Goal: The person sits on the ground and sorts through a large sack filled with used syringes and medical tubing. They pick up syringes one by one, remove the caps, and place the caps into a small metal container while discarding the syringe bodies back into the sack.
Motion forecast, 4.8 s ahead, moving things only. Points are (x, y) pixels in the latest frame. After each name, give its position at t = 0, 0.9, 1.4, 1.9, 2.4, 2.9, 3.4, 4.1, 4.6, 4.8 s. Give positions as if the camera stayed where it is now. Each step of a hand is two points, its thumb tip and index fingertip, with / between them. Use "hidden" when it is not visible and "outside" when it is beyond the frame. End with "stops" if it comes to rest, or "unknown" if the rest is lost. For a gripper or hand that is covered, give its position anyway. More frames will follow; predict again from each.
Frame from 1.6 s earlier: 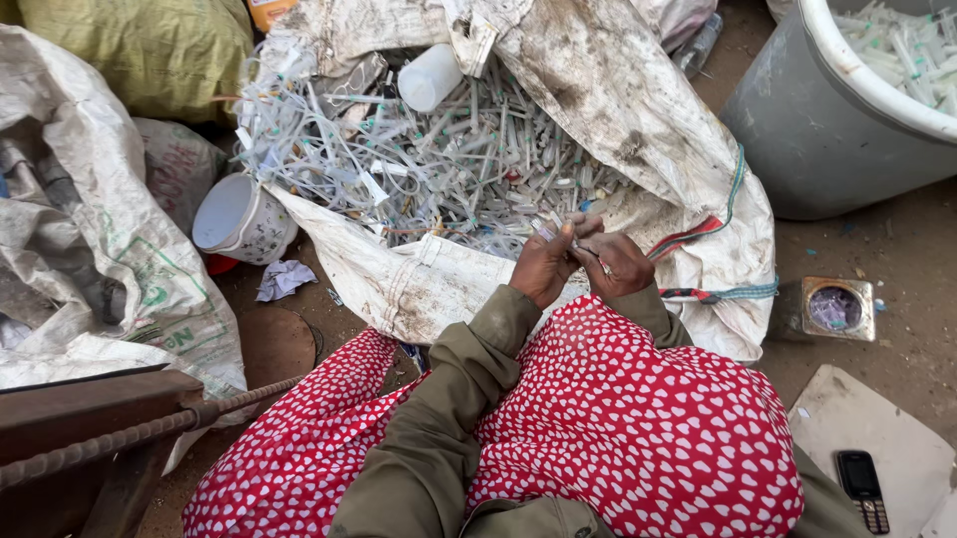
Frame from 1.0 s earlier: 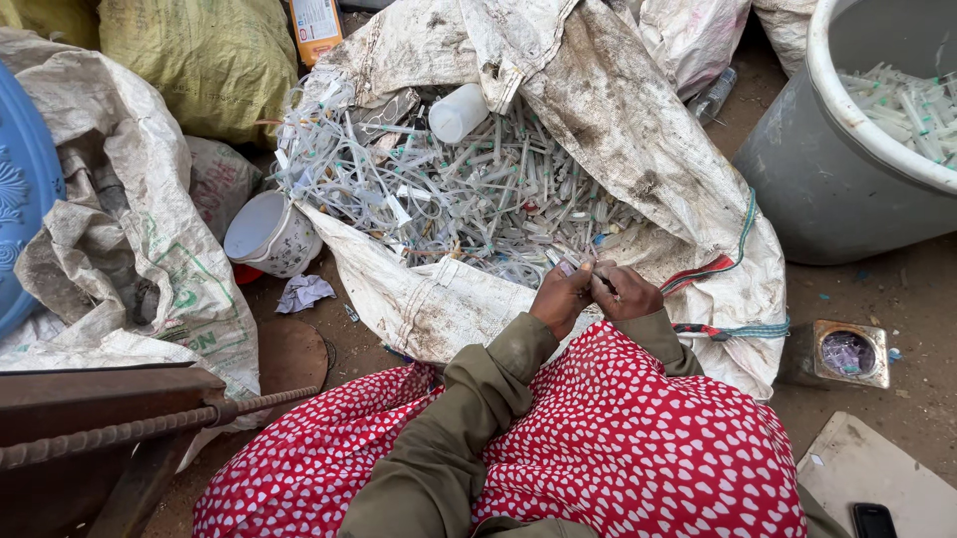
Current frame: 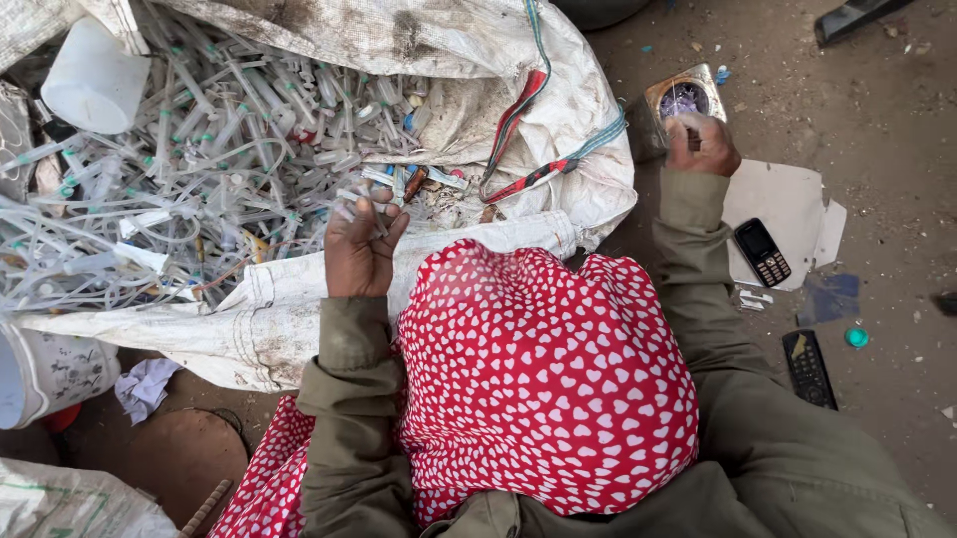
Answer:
bunch of clear needle caps: (363, 202) (399, 202) (399, 195) (358, 203) (333, 216) (343, 223) hidden hidden (352, 207) outside
clear syringe with green hub and needle: hidden hidden hidden hidden hidden (393, 132) (363, 166) (458, 117) (489, 112) (475, 127)
left hand: (357, 207)/(361, 196) (406, 202)/(422, 199) (405, 205)/(418, 217) (316, 194)/(363, 170) (305, 200)/(330, 190) (318, 193)/(340, 215) (395, 204)/(405, 202) (413, 212)/(404, 208) (330, 184)/(353, 184) outside
right hand: (668, 116)/(676, 110) (380, 194)/(382, 184) (449, 32)/(454, 33) (667, 60)/(678, 67) (413, 134)/(416, 133) (413, 176)/(418, 183) (409, 209)/(410, 199) (458, 110)/(464, 102) (480, 135)/(490, 122) (467, 151)/(473, 136)

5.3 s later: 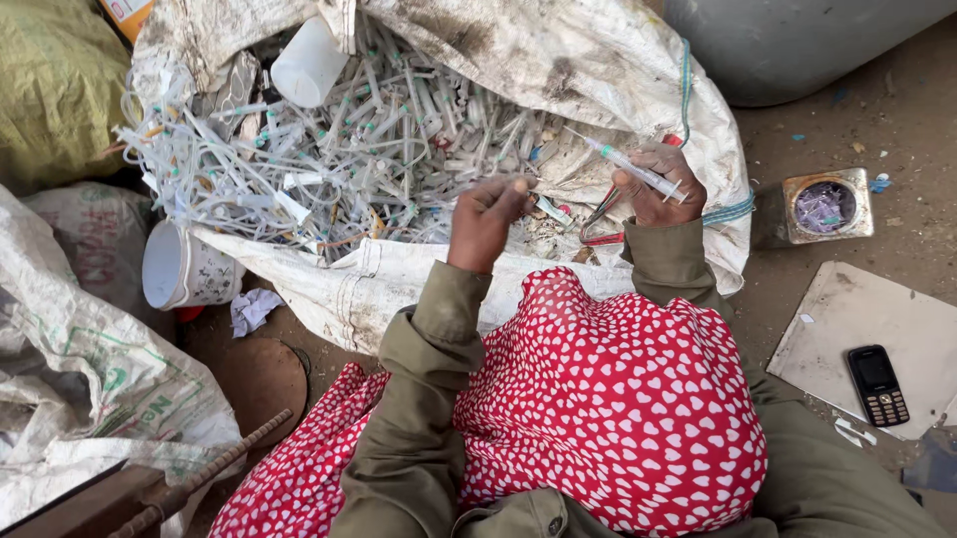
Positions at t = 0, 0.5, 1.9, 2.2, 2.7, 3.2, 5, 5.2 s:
clear syringe with green hub and needle: (639, 170) (539, 219) (631, 122) hidden hidden hidden hidden hidden
left hand: (530, 176)/(544, 174) (491, 203)/(512, 197) (437, 199)/(451, 196) (448, 210)/(456, 202) (464, 205)/(468, 202) (479, 210)/(490, 211) (531, 241)/(536, 250) (655, 220)/(651, 221)
right hand: (614, 178)/(631, 165) (567, 225)/(548, 206) (616, 122)/(627, 109) (577, 108)/(563, 100) (522, 180)/(522, 176) (495, 237)/(494, 243) unknown

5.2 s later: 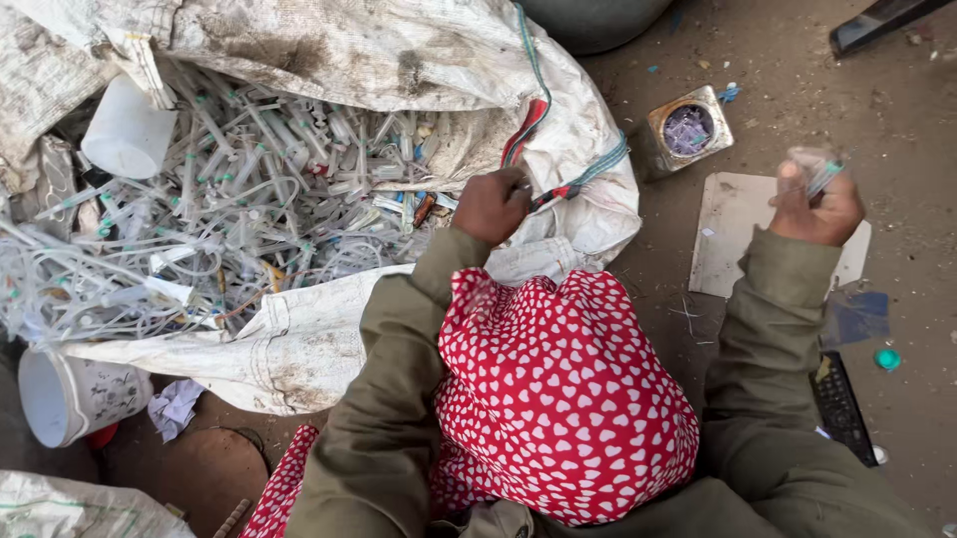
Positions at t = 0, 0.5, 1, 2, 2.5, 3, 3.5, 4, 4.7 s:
clear syringe with green tip: (819, 179) (697, 172) (483, 37) hidden hidden hidden hidden hidden hidden
handful of clear plastic syringe parts: hidden hidden hidden hidden (353, 254) (359, 255) (350, 254) (344, 242) (323, 242)
slim syringe with green hub: hidden hidden hidden hidden hidden hidden (347, 158) (359, 170) (369, 227)
left hand: (527, 190)/(525, 192) (527, 174)/(531, 156) (386, 231)/(395, 219) (332, 230)/(339, 219) (318, 235)/(343, 233) (331, 230)/(345, 226) (335, 236)/(339, 229) (344, 222)/(357, 213) (350, 224)/(344, 217)
right hand: (791, 160)/(801, 152) (701, 161)/(687, 146) (496, 51)/(475, 70) (374, 188)/(381, 165) (360, 191)/(356, 164) (368, 205)/(364, 183) (359, 174)/(350, 172) (402, 160)/(392, 152) (388, 234)/(392, 231)

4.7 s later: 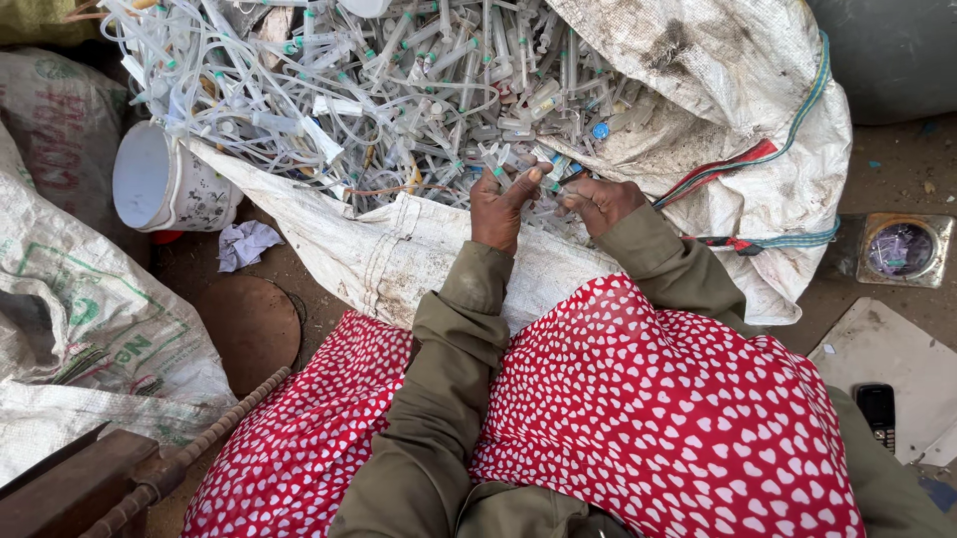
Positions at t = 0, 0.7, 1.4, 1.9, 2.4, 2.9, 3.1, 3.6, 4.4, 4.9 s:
slim syringe with green hub: (550, 184) (579, 192) (610, 201) (585, 206) (584, 212) hidden hidden hidden hidden hidden
left hand: (537, 172)/(531, 161) outside (577, 206)/(597, 204) (573, 197)/(583, 192) (573, 197)/(566, 197) (505, 168)/(503, 175) (498, 168)/(501, 165) (531, 191)/(527, 199) (566, 206)/(559, 203) (486, 167)/(492, 174)
right hand: (567, 201)/(566, 199) (587, 214)/(584, 207) (594, 224)/(571, 235) (584, 217)/(580, 212) (600, 221)/(607, 221) (929, 50)/(930, 50) (734, 101)/(732, 104) (604, 169)/(607, 163) (603, 193)/(604, 185) (775, 141)/(778, 134)

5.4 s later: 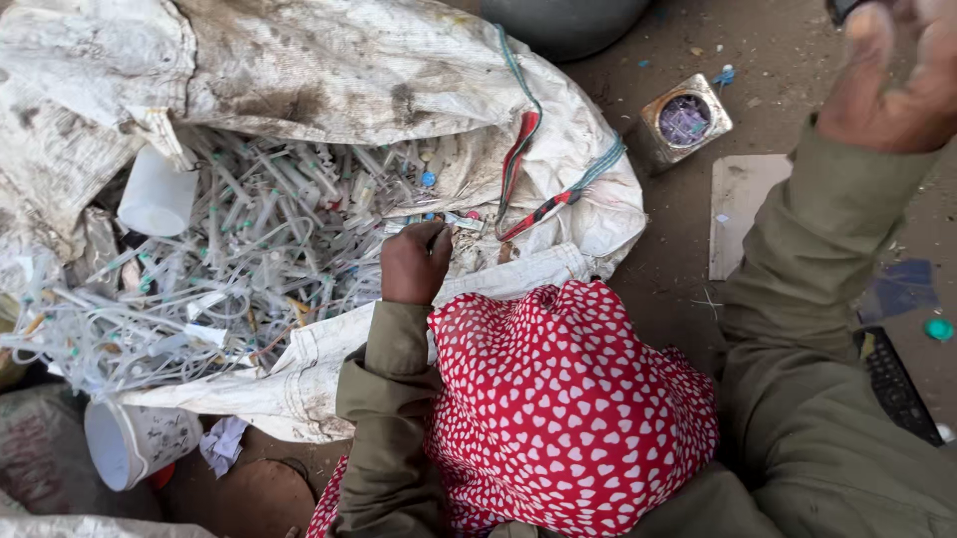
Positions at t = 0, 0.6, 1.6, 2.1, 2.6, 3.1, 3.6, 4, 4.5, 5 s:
short clear syringe: hidden hidden hidden hidden hidden hidden (349, 248) (309, 267) (369, 268) (269, 294)
left hand: (451, 230)/(446, 228) (440, 211)/(443, 209) (319, 281)/(321, 262) (320, 280)/(323, 265) (335, 271)/(341, 258) (333, 273)/(338, 259) (355, 256)/(358, 237) (330, 265)/(333, 256) (390, 262)/(392, 259) (277, 283)/(287, 279)
right hand: (814, 73)/(838, 50) (724, 157)/(743, 143) (429, 229)/(428, 229) (414, 230)/(414, 228) (706, 147)/(717, 152) (407, 165)/(427, 159) (408, 274)/(410, 287) (401, 283)/(401, 270) (398, 274)/(396, 263) (469, 179)/(470, 166)

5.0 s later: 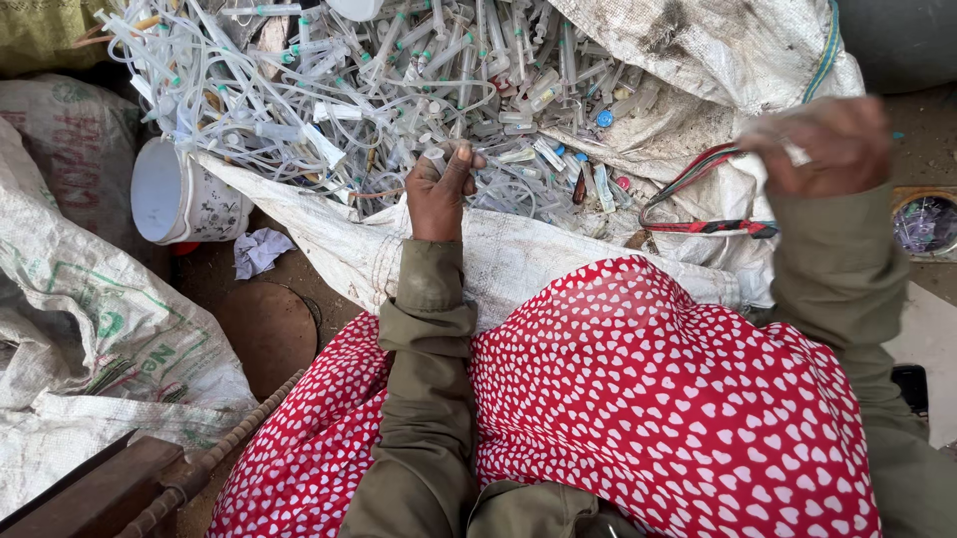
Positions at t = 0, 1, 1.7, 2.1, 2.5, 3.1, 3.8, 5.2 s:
short clear syringe: (446, 155) (496, 157) (486, 168) (553, 181) (557, 189) (493, 165) (537, 181) hidden
thin syringe with teal hub: hidden hidden hidden (595, 182) (597, 167) (508, 163) (561, 165) hidden
left hand: (461, 150)/(469, 151) (518, 159)/(523, 151) (510, 170)/(515, 164) (572, 191)/(578, 178) (574, 201)/(585, 192) (530, 171)/(530, 166) (556, 187)/(566, 185) (671, 156)/(663, 140)
right hand: (733, 157)/(745, 144) (949, 228)/outside (612, 110)/(620, 102) (603, 213)/(605, 212) (617, 168)/(601, 139) (619, 124)/(618, 118) (577, 175)/(574, 162) (682, 183)/(670, 179)

